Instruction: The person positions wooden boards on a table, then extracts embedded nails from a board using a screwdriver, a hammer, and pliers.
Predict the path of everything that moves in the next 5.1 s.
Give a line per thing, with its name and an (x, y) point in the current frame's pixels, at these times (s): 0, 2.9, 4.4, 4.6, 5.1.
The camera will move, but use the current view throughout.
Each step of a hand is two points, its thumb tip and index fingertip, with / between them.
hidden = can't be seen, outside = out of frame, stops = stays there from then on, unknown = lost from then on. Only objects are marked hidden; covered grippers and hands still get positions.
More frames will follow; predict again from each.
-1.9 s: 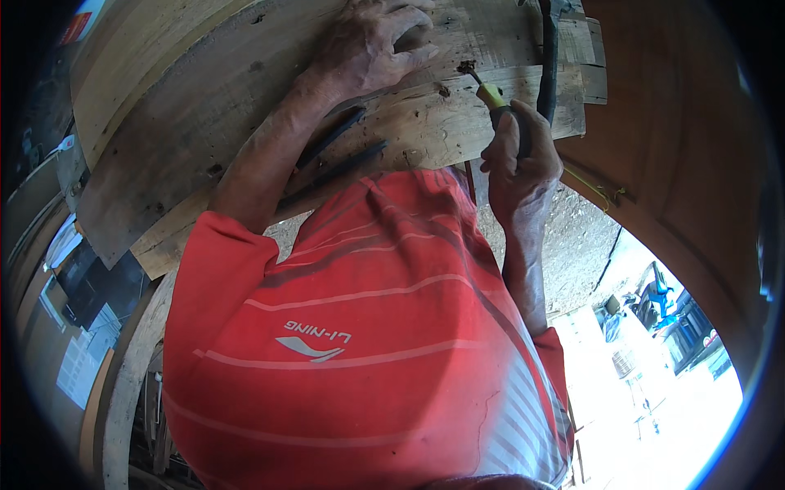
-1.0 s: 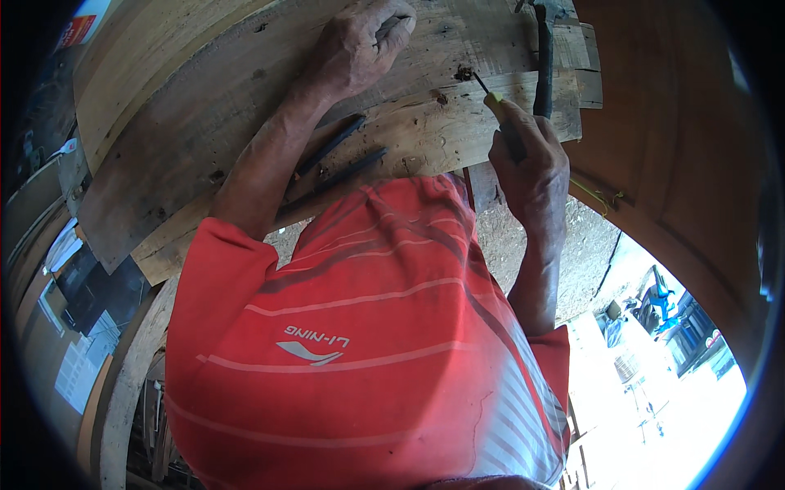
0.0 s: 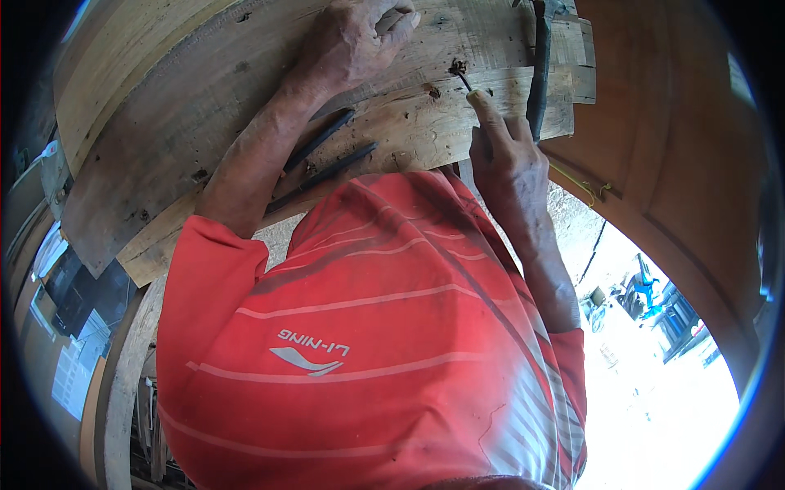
yellow and black screwdriver: (480, 105) (531, 82) (429, 20) (446, 25) (442, 29)
black-handled claw hammer: (540, 73) (540, 73) (569, 103) (620, 126) (552, 91)
left hand: (416, 15)/(409, 9) (512, 91)/(556, 53) (447, 47)/(440, 12) (453, 53)/(450, 21) (450, 58)/(450, 34)
right hand: (481, 133)/(475, 98) (554, 74)/(550, 66) (546, 129)/(554, 114) (573, 152)/(601, 126) (557, 143)/(579, 138)

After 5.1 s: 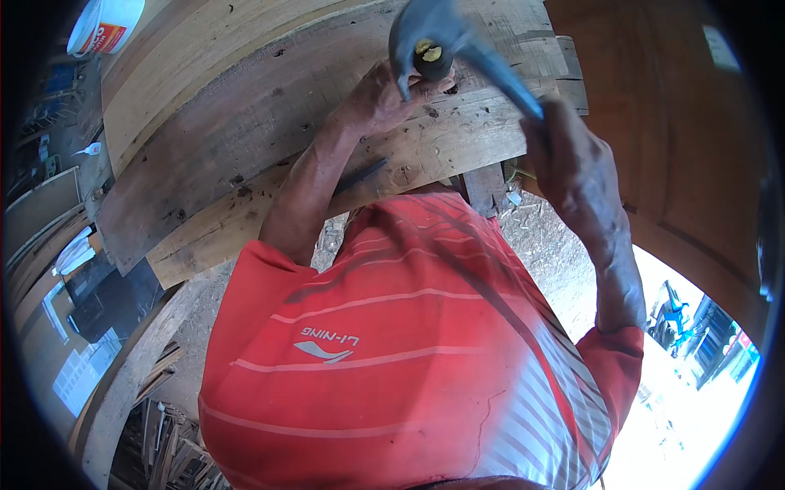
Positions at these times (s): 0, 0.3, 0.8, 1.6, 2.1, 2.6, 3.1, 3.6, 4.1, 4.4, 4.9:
yellow and black screwdriver: (432, 60) (431, 57) (428, 52) (434, 46) (437, 66) (424, 52) (410, 57) (398, 60) (409, 48) (429, 57) (437, 63)
black-handled claw hammer: (505, 81) (571, 49) (594, 13) (461, 82) (473, 75) (529, 56) (524, 63) (528, 64) (525, 64) (524, 67) (525, 71)
left hand: (441, 83)/(439, 63) (437, 80)/(440, 63) (441, 82)/(443, 59) (444, 78)/(446, 46) (449, 93)/(448, 69) (447, 55)/(434, 37) (420, 38)/(404, 30) (389, 31)/(379, 35) (403, 21)/(398, 13) (438, 27)/(431, 25) (447, 41)/(440, 38)
right hand: (525, 127)/(542, 118) (552, 86)/(567, 68) (540, 56)/(567, 53) (492, 120)/(511, 111) (498, 115)/(520, 108) (525, 76)/(535, 84) (520, 80)/(532, 85) stops

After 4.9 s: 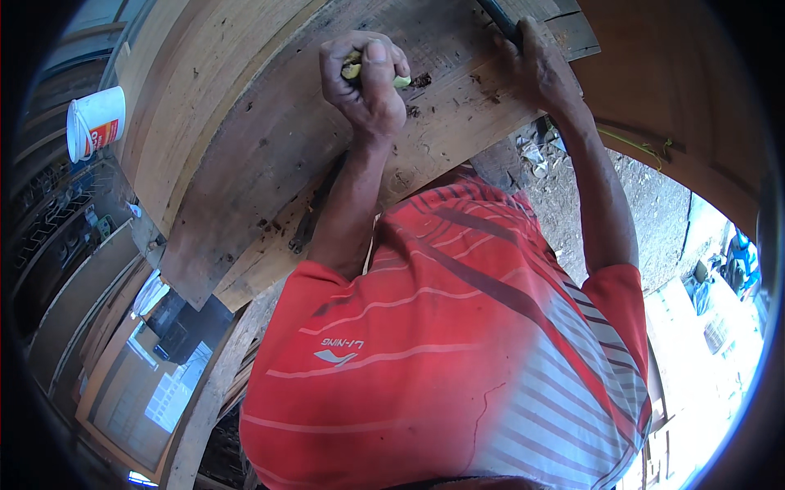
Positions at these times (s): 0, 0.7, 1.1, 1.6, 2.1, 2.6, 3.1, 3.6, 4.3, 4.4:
yellow and black screwdriver: (374, 75) (392, 75) (366, 58) (364, 66) (368, 70) (364, 55) (357, 50) (365, 47) (375, 64) (367, 66)
black-handled claw hammer: (507, 26) (506, 21) (505, 25) (505, 28) (504, 23) (499, 19) hidden hidden (484, 6) (482, 5)
left hand: (374, 46)/(367, 44) (379, 14)/(385, 30) (325, 12)/(338, 26) (365, 36)/(344, 31) (352, 37)/(366, 49) (375, 29)/(377, 38) (376, 23)/(378, 43) (388, 21)/(385, 39) (361, 13)/(355, 14) (341, 17)/(340, 20)
right hand: (499, 40)/(518, 38) (502, 35)/(520, 34) (497, 38)/(516, 36) (496, 38)/(516, 36) (499, 38)/(517, 35) (464, 35)/(484, 5) outside (419, 10)/outside (467, 11)/(481, 14) (471, 7)/(482, 10)

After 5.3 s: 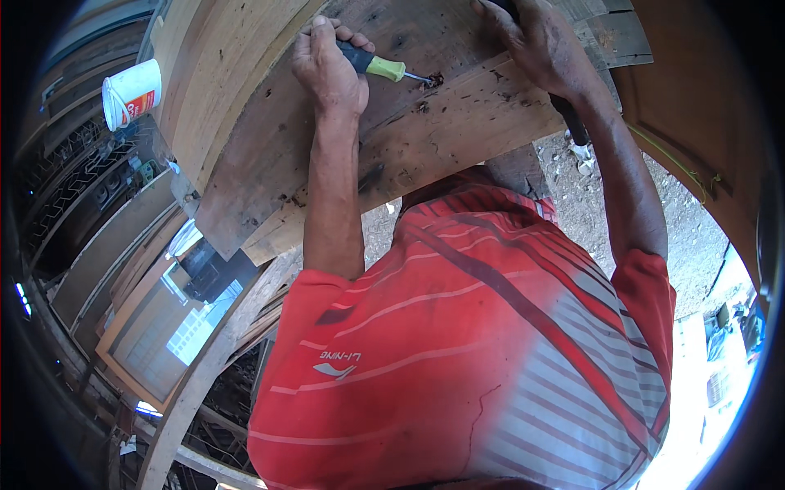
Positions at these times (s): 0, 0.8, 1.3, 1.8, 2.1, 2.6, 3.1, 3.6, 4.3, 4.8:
yellow and black screwdriver: (368, 62) (307, 87) (306, 113) (373, 82) (391, 95) (429, 159) (424, 150) (391, 137) (390, 111) (410, 97)
black-handled claw hammer: (509, 10) (496, 2) (520, 78) (519, 80) (518, 82) (516, 85) (517, 86) (516, 86) (509, 91) (449, 201)
left hand: (321, 16)/(334, 21) (326, 73)/(307, 63) (311, 113)/(286, 70) (397, 94)/(362, 47) (412, 109)/(380, 66) (438, 156)/(449, 149) (439, 143)/(440, 137) (416, 136)/(404, 121) (420, 115)/(407, 88) (438, 106)/(432, 77)
right hand: (489, 3)/(504, 9) (481, 14)/(505, 7) (507, 108)/(526, 108) (507, 105)/(527, 109) (507, 107)/(526, 109) (506, 110)/(523, 114) (506, 112)/(521, 116) (505, 110)/(522, 116) (500, 125)/(514, 121) (463, 247)/(485, 235)

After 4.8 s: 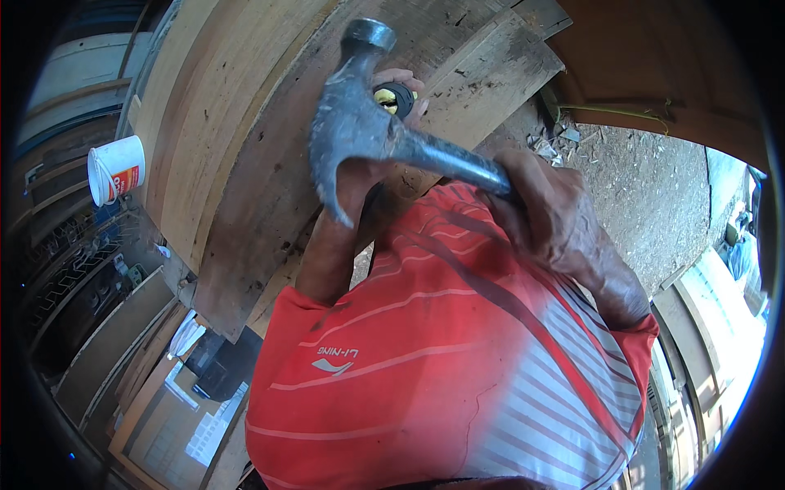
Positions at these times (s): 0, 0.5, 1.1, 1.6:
yellow and black screwdriver: (396, 100) (368, 84) (291, 134) (276, 155)
black-handled claw hammer: (460, 163) (475, 89) (457, 23) (413, 12)
left hand: (422, 104)/(411, 77) (407, 94)/(399, 73) (306, 134)/(281, 125) (283, 190)/(256, 176)
right hand: (486, 204)/(503, 180) (486, 144)/(501, 134) (472, 48)/(472, 33) (433, 37)/(421, 18)

